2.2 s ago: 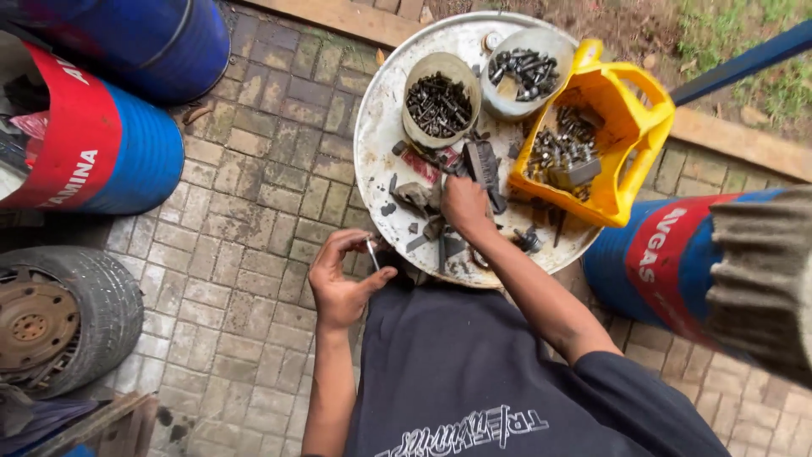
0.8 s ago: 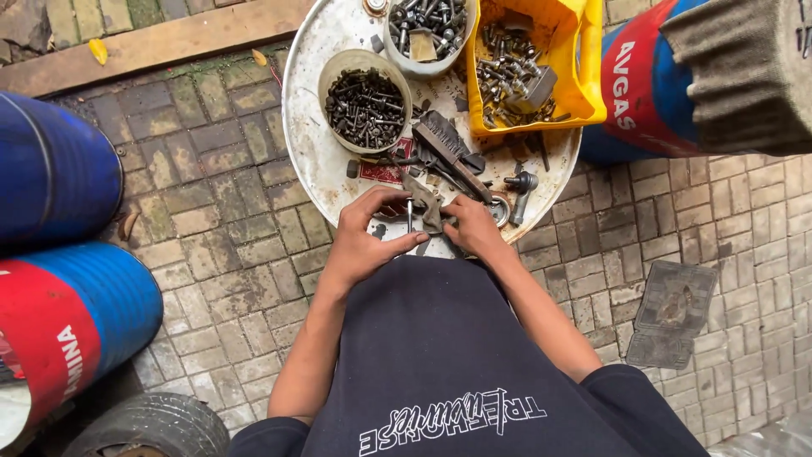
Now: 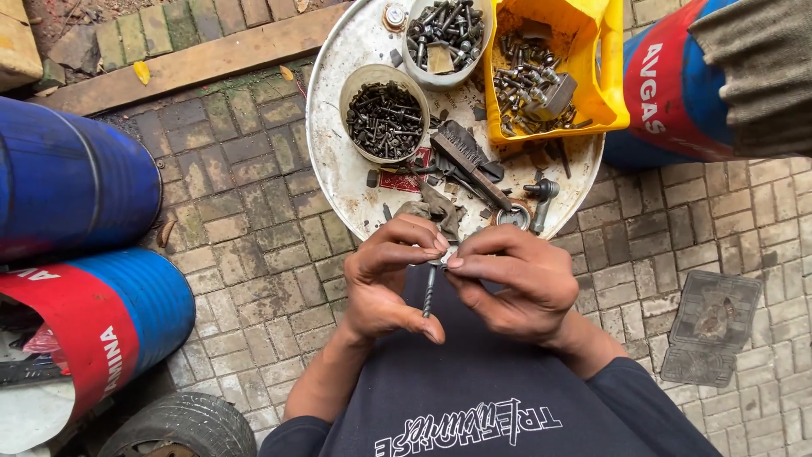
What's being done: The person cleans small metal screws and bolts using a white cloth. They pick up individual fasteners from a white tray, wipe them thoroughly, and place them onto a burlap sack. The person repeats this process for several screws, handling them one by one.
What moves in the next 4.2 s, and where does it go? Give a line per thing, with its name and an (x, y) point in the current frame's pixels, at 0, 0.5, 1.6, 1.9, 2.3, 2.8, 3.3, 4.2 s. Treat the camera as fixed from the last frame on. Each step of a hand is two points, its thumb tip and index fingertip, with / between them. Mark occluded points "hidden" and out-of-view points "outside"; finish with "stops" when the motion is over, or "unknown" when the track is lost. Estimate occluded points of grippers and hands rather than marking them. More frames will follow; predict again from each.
long steel bolt: (429, 289) (416, 291) (432, 289) (429, 288) (425, 288) (412, 293) (417, 301) (418, 294)
small piece of sandpaper: (448, 258) (426, 267) (438, 252) (436, 256) (430, 267) (439, 269) (428, 281) (429, 290)
left hand: (446, 339)/(436, 258) (431, 346)/(421, 261) (455, 332)/(425, 258) (450, 333)/(424, 256) (445, 335)/(423, 257) (425, 348)/(417, 261) (433, 352)/(423, 264) (404, 352)/(430, 264)
right hand: (451, 274)/(451, 271) (431, 291)/(429, 281) (440, 261)/(439, 267) (437, 265)/(433, 271) (436, 278)/(432, 282) (454, 278)/(451, 275) (432, 289)/(437, 288) (429, 299)/(435, 299)

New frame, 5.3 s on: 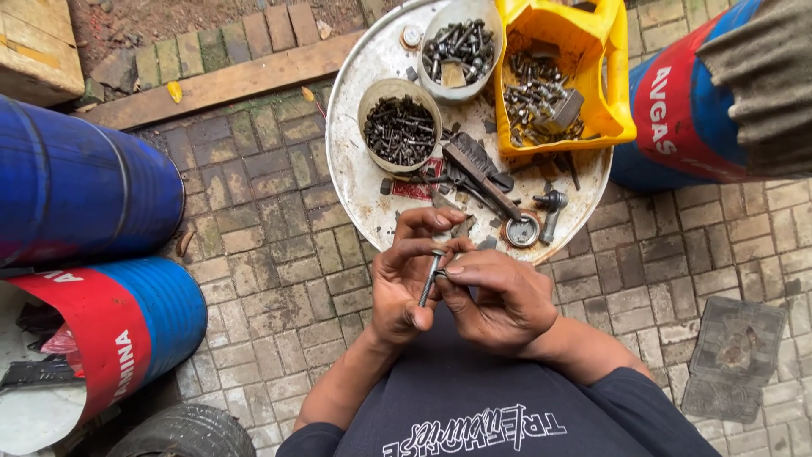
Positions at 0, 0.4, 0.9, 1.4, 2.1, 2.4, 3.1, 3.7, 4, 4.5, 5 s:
long steel bolt: (430, 278) (426, 280) (432, 286) (440, 290) (438, 287) (440, 281) (439, 295) (439, 296) (438, 301) (438, 305) (446, 313)
small piece of sandpaper: (440, 273) (451, 274) (449, 266) (449, 295) (445, 288) (444, 282) (454, 277) (445, 274) (446, 279) (442, 281) (451, 287)
left hand: (419, 333)/(440, 250) (412, 337)/(439, 251) (438, 342)/(441, 254) (464, 334)/(433, 257) (466, 308)/(432, 257) (464, 303)/(434, 261) (463, 316)/(436, 264) (458, 317)/(438, 270) (457, 321)/(438, 274) (456, 329)/(439, 276) (467, 338)/(448, 282)
right hand: (439, 277)/(451, 277) (449, 281)/(461, 277) (441, 283)/(451, 279) (451, 280)/(443, 290) (437, 294)/(446, 301) (436, 300)/(445, 300) (457, 283)/(453, 255) (454, 279)/(449, 279) (456, 295)/(449, 296) (452, 284)/(448, 288) (456, 302)/(457, 304)

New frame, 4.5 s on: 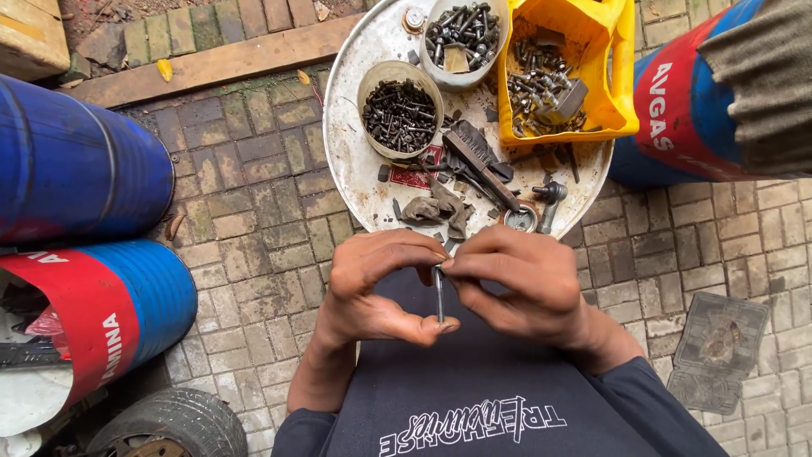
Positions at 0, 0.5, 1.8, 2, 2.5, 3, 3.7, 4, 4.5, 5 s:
long steel bolt: (440, 294) (449, 304) (438, 293) (438, 292) (436, 287) (439, 264) (440, 265) (441, 270) (440, 272) (438, 280)
small piece of sandpaper: (445, 270) (455, 276) (449, 271) (447, 265) (445, 273) (443, 247) (448, 245) (449, 259) stops
left hand: (459, 319)/(442, 265) (470, 329)/(452, 272) (458, 320)/(441, 265) (457, 318)/(440, 262) (455, 312)/(439, 257) (452, 272)/(433, 238) (458, 275)/(437, 237) (458, 282)/(439, 241) (452, 291)/(437, 246) (448, 299)/(436, 252)
right hand: (455, 273)/(451, 277) (460, 292)/(460, 294) (451, 287)/(454, 285) (454, 284)/(449, 289) (451, 270)/(449, 270) (447, 250)/(445, 251) (452, 251)/(467, 236) (448, 266)/(470, 253) (450, 261)/(477, 249) (449, 268)/(477, 257)

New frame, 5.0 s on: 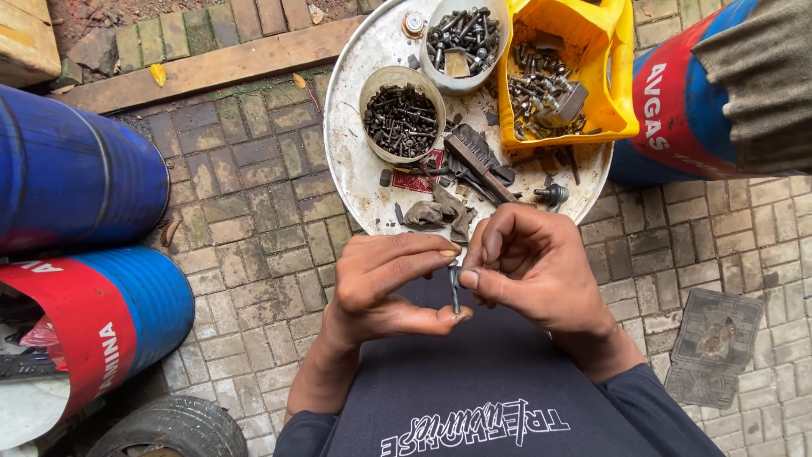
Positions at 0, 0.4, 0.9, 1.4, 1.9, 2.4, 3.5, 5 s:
long steel bolt: (454, 288) (453, 292) (450, 283) (458, 277) (457, 273) (459, 277) (467, 279) (466, 263)
small piece of sandpaper: (461, 269) (461, 264) (457, 253) (465, 251) (464, 259) (468, 260) (477, 272) (461, 273)
left hand: (464, 308)/(451, 260) (467, 314)/(450, 264) (465, 310)/(452, 255) (471, 302)/(455, 250) (469, 296)/(454, 247) (471, 298)/(457, 250) (479, 303)/(466, 254) (480, 286)/(464, 245)
right hand: (463, 275)/(490, 264) (465, 267)/(480, 263) (464, 267)/(460, 274) (471, 259)/(464, 266) (476, 264)/(463, 274) (468, 274)/(468, 286) (478, 273)/(516, 310) (454, 284)/(464, 282)

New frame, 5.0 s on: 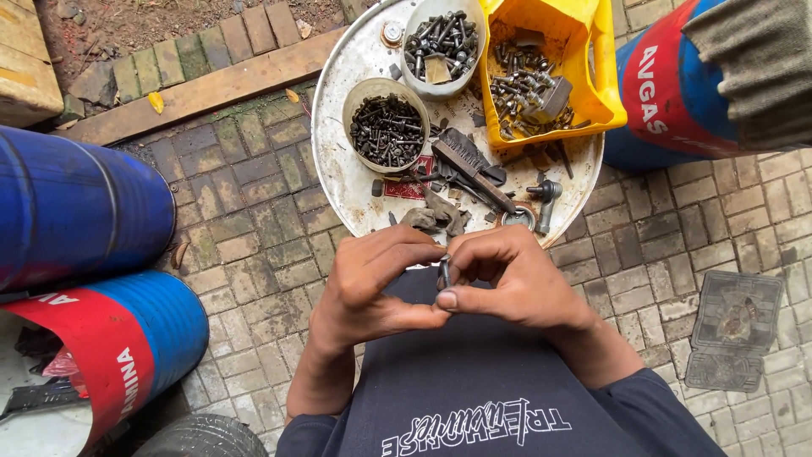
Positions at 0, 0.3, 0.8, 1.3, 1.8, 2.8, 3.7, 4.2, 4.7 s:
long steel bolt: (447, 275) (447, 278) (440, 282) (448, 285) (448, 291) (413, 253) (524, 231) (580, 245) (514, 224)
small piece of sandpaper: (444, 284) (443, 286) (445, 256) (450, 266) (451, 289) hidden hidden hidden hidden
dirty grey-brown rag: (435, 215) (435, 215) (435, 215) (435, 215) (435, 215) (434, 213) (519, 210) (547, 241) (506, 197)
left hand: (462, 297)/(443, 257) (461, 302)/(445, 260) (457, 296)/(435, 256) (460, 297)/(443, 262) (460, 301)/(441, 267) (428, 267)/(409, 230) (528, 231)/(518, 215) (595, 247)/(569, 232) (532, 229)/(503, 211)
right hand: (437, 296)/(449, 294) (440, 302)/(447, 298) (460, 271)/(453, 270) (444, 271)/(460, 287) (447, 288)/(473, 312) (463, 211)/(464, 204) (531, 210)/(519, 221) (547, 225)/(539, 210) (526, 206)/(514, 212)

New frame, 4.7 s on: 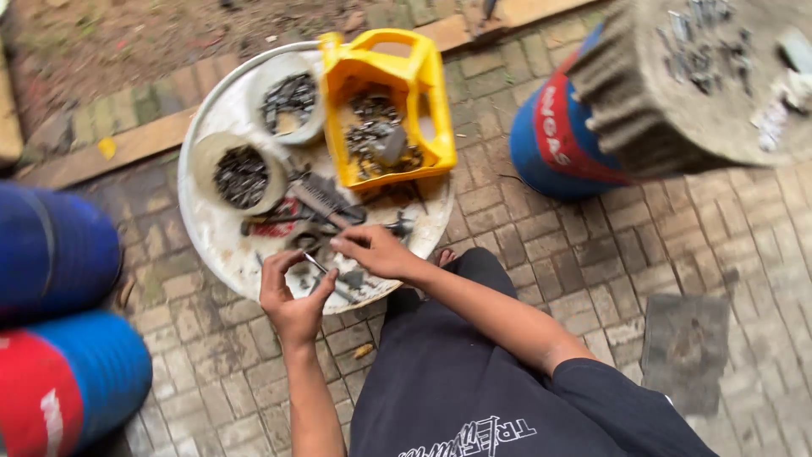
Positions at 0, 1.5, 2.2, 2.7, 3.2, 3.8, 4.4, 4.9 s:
long steel bolt: (316, 263) outside outside outside hidden hidden outside outside
white cloth with dark stripes: (779, 112) (779, 112) outside outside outside outside outside outside
left hand: (337, 267)/(302, 252) outside outside outside outside outside outside outside
right hand: (334, 245)/(331, 251) outside outside outside outside outside outside outside

